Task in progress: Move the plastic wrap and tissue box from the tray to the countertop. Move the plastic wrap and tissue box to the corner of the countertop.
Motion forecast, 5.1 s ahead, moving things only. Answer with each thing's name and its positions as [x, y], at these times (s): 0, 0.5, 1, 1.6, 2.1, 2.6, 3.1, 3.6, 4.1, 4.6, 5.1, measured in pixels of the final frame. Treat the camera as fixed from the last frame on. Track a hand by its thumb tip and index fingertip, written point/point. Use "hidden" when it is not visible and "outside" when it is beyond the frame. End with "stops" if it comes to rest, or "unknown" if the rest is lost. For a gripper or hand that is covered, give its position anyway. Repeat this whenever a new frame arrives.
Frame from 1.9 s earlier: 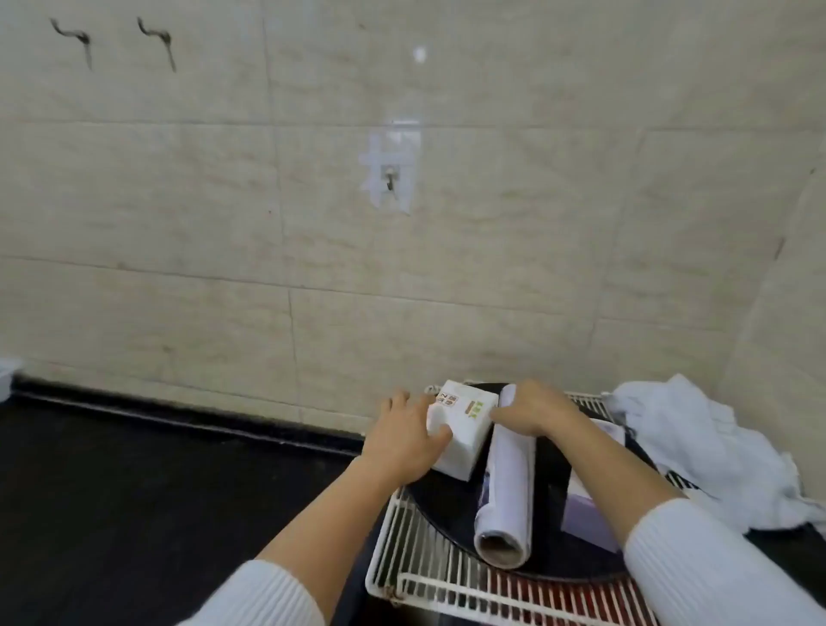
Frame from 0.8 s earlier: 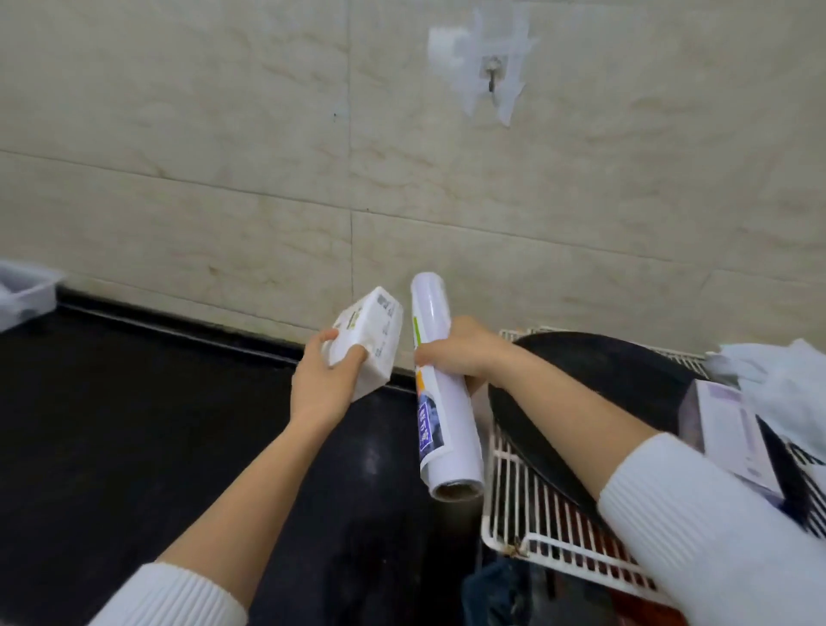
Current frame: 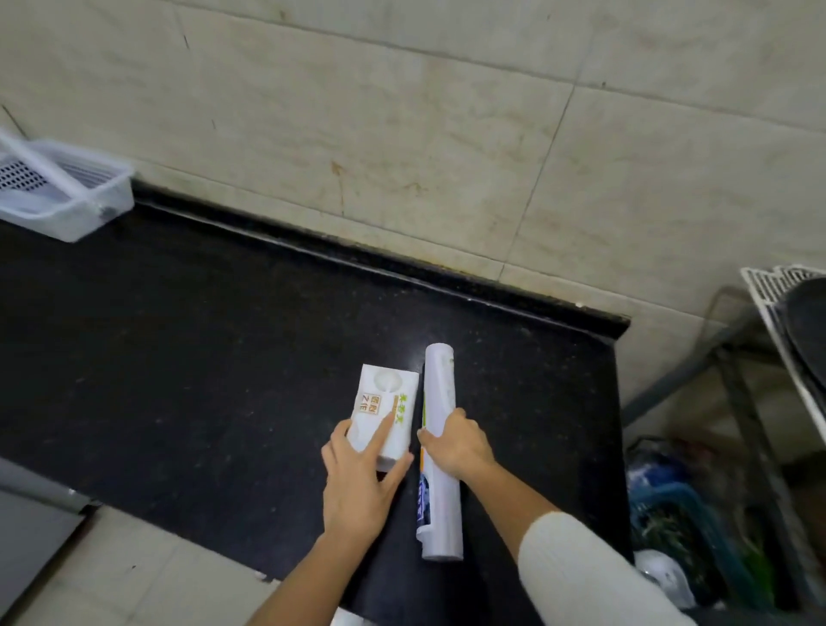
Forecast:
neat white tissue pack: [383, 412] [379, 410] [379, 410] [379, 410] [379, 410] [379, 410] [379, 410] [379, 410] [362, 412] [82, 404] outside
thick plastic wrap roll: [440, 452] [442, 445] [442, 445] [442, 445] [442, 445] [442, 445] [442, 445] [438, 451] [421, 432] [165, 382] outside
printed paper sleeve of plastic wrap: [438, 454] [440, 447] [440, 447] [440, 447] [440, 447] [440, 447] [440, 447] [435, 452] [419, 434] [164, 384] outside
purple and white carton: outside outside outside outside outside [565, 456] [500, 472] [500, 459] stops
left hand: [408, 453]/[389, 410] [430, 375]/[433, 362] outside outside [825, 428]/[784, 382] [404, 503]/[386, 471] [370, 514]/[334, 477] [369, 433]/[335, 402] [376, 429]/[338, 375] [71, 416]/[18, 371] outside
right hand: [421, 428]/[455, 421] [478, 372]/[506, 363] outside outside outside [541, 441]/[570, 391] [476, 467]/[514, 424] [408, 462]/[459, 416] [402, 438]/[432, 434] [135, 392]/[178, 388] outside/[8, 332]

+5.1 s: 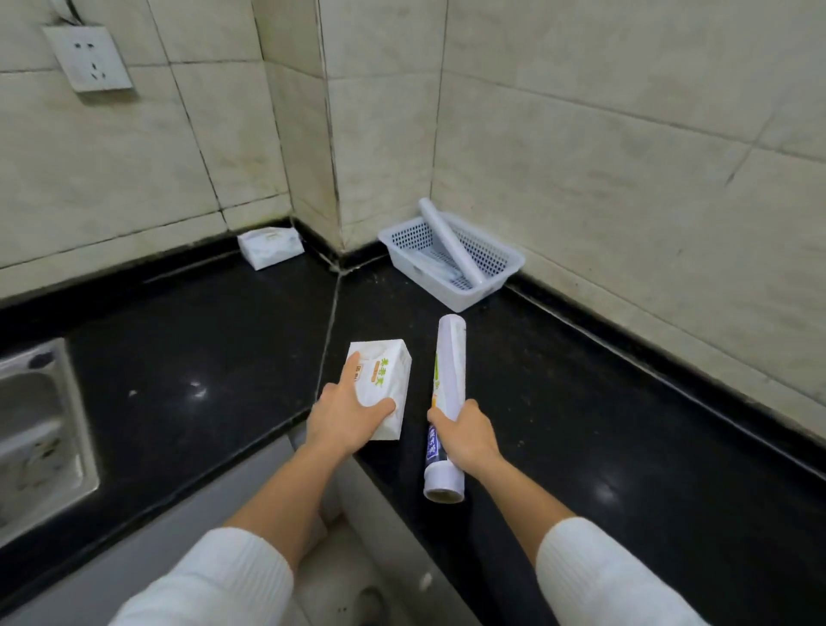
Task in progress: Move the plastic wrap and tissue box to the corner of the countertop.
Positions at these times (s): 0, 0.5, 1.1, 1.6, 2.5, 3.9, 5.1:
neat white tissue pack: [379, 385] [331, 307] [330, 296] [322, 297] stops
thick plastic wrap roll: [448, 407] [388, 338] [374, 329] stops
printed paper sleeve of plastic wrap: [445, 408] [386, 339] [373, 329] stops
purple and white carton: outside outside outside outside outside outside [418, 336]
left hand: [390, 399]/[354, 350] [336, 314]/[310, 281] [331, 310]/[320, 280] [355, 291]/[353, 269] outside outside [318, 349]/[310, 334]
right hand: [432, 409]/[453, 414] [372, 333]/[394, 342] [352, 329]/[380, 331] [388, 316]/[416, 325] outside outside [407, 335]/[435, 334]

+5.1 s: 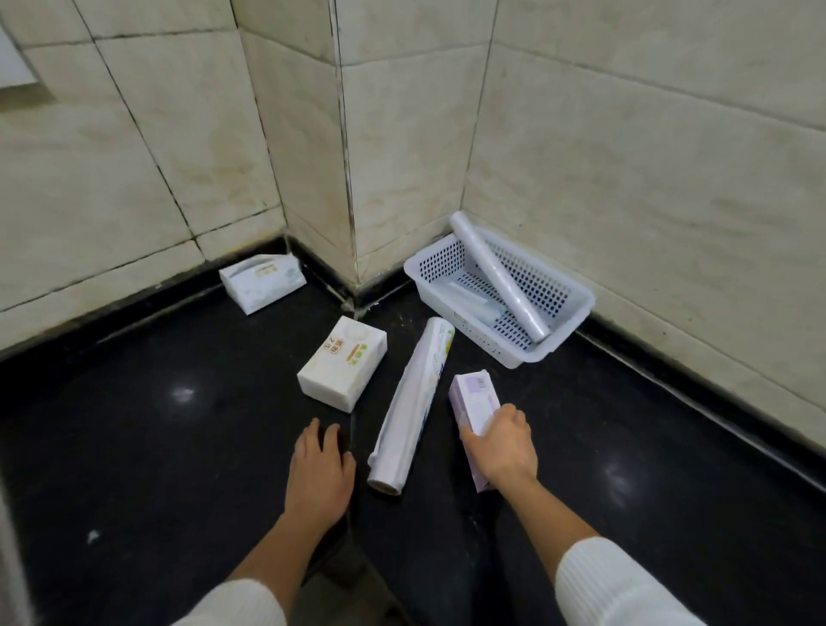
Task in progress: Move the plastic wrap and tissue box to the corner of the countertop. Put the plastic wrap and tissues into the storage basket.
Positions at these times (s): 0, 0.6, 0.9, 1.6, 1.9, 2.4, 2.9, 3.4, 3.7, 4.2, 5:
neat white tissue pack: [342, 363] [342, 363] [341, 358] [290, 302] stops
thick plastic wrap roll: [413, 404] [413, 404] [413, 404] [413, 404] [413, 404] [419, 405] [425, 415] [460, 372] [487, 274] [482, 267] [489, 273]
printed paper sleeve of plastic wrap: [410, 405] [410, 405] [410, 405] [410, 405] [410, 405] [400, 406] [390, 408] [380, 376] [391, 371] stops
left hand: [345, 447]/[331, 420] [306, 426]/[282, 398] [284, 398]/[268, 370] [264, 377]/[250, 351] [359, 404]/[363, 382] [393, 418]/[371, 431] [365, 421]/[357, 428] [352, 376]/[353, 378] [419, 306]/[412, 279] [442, 300]/[443, 279] [464, 410]/[470, 410]
right hand: [462, 422]/[496, 416] [361, 370]/[388, 343] [318, 357]/[368, 359] [297, 309]/[318, 313] [400, 354]/[411, 348] [417, 396]/[422, 380] [407, 403]/[450, 366] [439, 343]/[441, 341] [471, 274]/[485, 262] [485, 291]/[495, 274] [497, 415]/[499, 439]

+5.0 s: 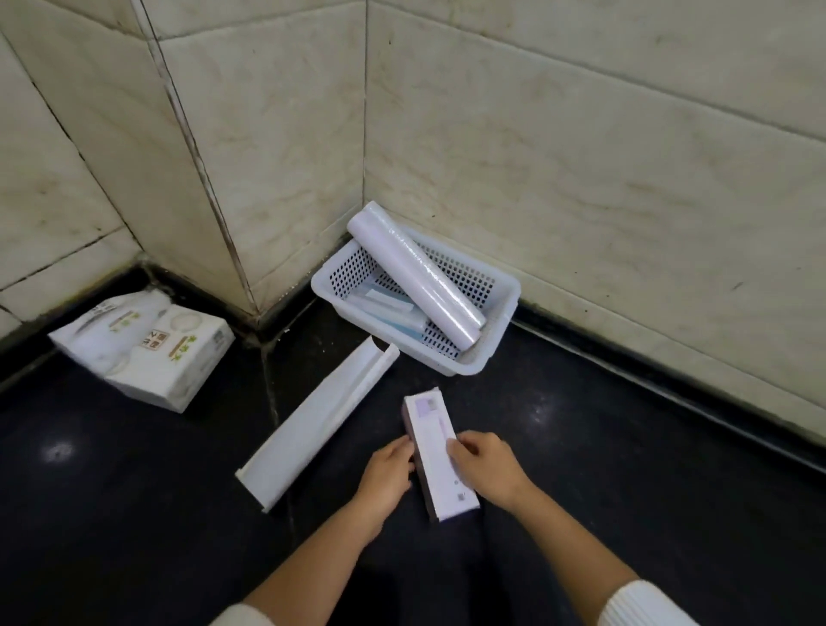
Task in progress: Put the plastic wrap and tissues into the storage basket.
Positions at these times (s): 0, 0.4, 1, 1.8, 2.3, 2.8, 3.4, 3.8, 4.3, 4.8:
purple and white carton: [439, 454] [403, 452] [407, 469] [402, 451] [404, 446] [394, 429] [383, 435] [386, 436] [410, 397] [460, 380]
bundle of clear zip bags: hidden hidden hidden hidden hidden hidden [453, 404] [455, 408] [500, 371] [567, 369]
left hand: [415, 444]/[419, 437] [421, 497]/[402, 415] [407, 519]/[410, 425] [398, 500]/[404, 413] [395, 493]/[403, 406] [394, 478]/[396, 391] [373, 485]/[393, 392] [364, 483]/[407, 416] [387, 446]/[425, 364] [436, 420]/[476, 342]
right hand: [451, 443]/[458, 469] [451, 440]/[434, 439] [447, 433]/[444, 418] [444, 415]/[437, 417] [456, 410]/[440, 409] [447, 398]/[437, 395] [440, 427]/[418, 389] [427, 419]/[405, 432] [504, 391]/[502, 370] [569, 386]/[577, 354]

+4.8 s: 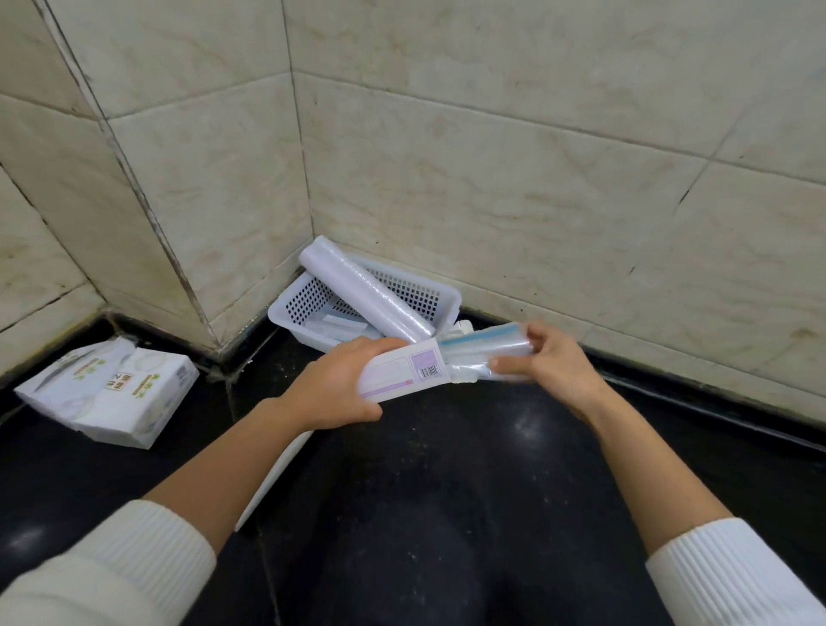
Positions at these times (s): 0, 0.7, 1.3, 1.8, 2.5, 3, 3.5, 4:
purple and white carton: [398, 373] [501, 343] [466, 341] [433, 431] [417, 485] stops
bundle of clear zip bags: [487, 351] [589, 353] [543, 301] [631, 276] [476, 318] [369, 308] [355, 341] [369, 344]
left hand: [380, 410]/[408, 338] [479, 372]/[521, 309] [446, 374]/[480, 307] [400, 463]/[439, 403] [369, 342]/[369, 336] [329, 283]/[333, 274] [308, 400]/[314, 389] [228, 367]/[228, 353]
right hand: [489, 366]/[496, 339] [607, 366]/[600, 361] [512, 329]/[529, 332] [602, 265]/[604, 266] [449, 318]/[455, 325] [374, 307]/[380, 301] [394, 354]/[396, 351] [301, 329]/[301, 320]

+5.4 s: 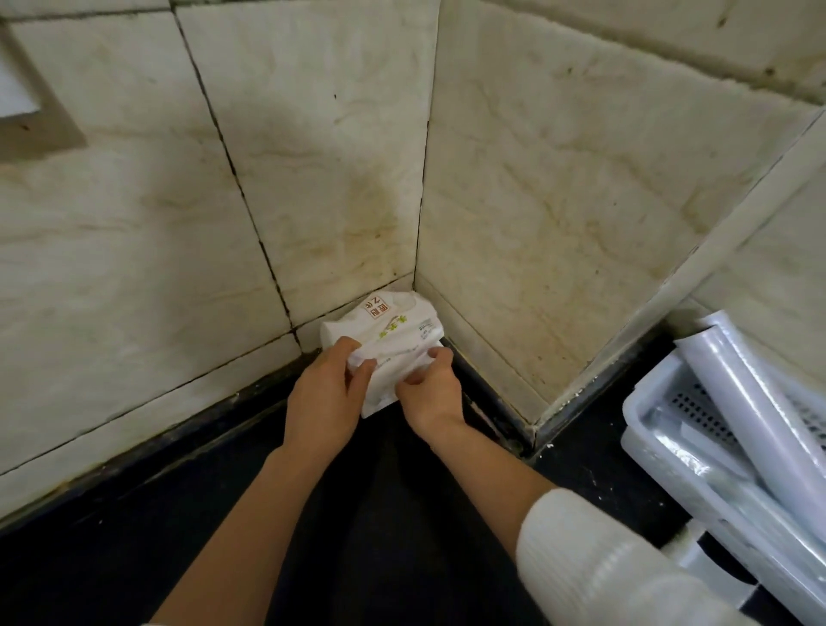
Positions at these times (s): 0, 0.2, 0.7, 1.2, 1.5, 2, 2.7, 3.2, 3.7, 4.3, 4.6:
thick plastic wrap roll: [768, 432] [768, 432] [768, 432] [768, 432] [768, 432] [768, 432] [768, 432] [768, 432] [753, 427] outside [779, 388]
bundle of clear zip bags: [736, 497] [736, 497] [736, 497] [741, 508] [701, 500] outside [693, 475] [746, 526] [762, 526] stops
thin shiny plastic wrap roll: [781, 403] [781, 403] [781, 403] [781, 403] [781, 403] [781, 403] [781, 403] [781, 403] [781, 403] [787, 431] [774, 435]
folded clear bags with blue strip: [736, 478] [736, 478] [736, 478] [745, 504] [751, 520] [760, 544] hidden hidden hidden [766, 483] [766, 483]
left hand: [373, 358]/[363, 364] [372, 368]/[359, 339] [635, 511]/[623, 456] [720, 478]/[738, 436] [675, 486]/[710, 442] [705, 501]/[732, 523] [680, 447]/[668, 409] [689, 455]/[662, 445] [695, 454]/[675, 429] [746, 430]/[791, 376] [735, 439]/[769, 391]
right hand: [406, 379]/[427, 352] [415, 397]/[426, 366] [713, 510]/[712, 505] [809, 582]/[795, 530] [782, 556]/[772, 529] outside [695, 491]/[705, 480] [731, 475]/[693, 459] [764, 477]/[795, 450] outside [808, 428]/[818, 408]

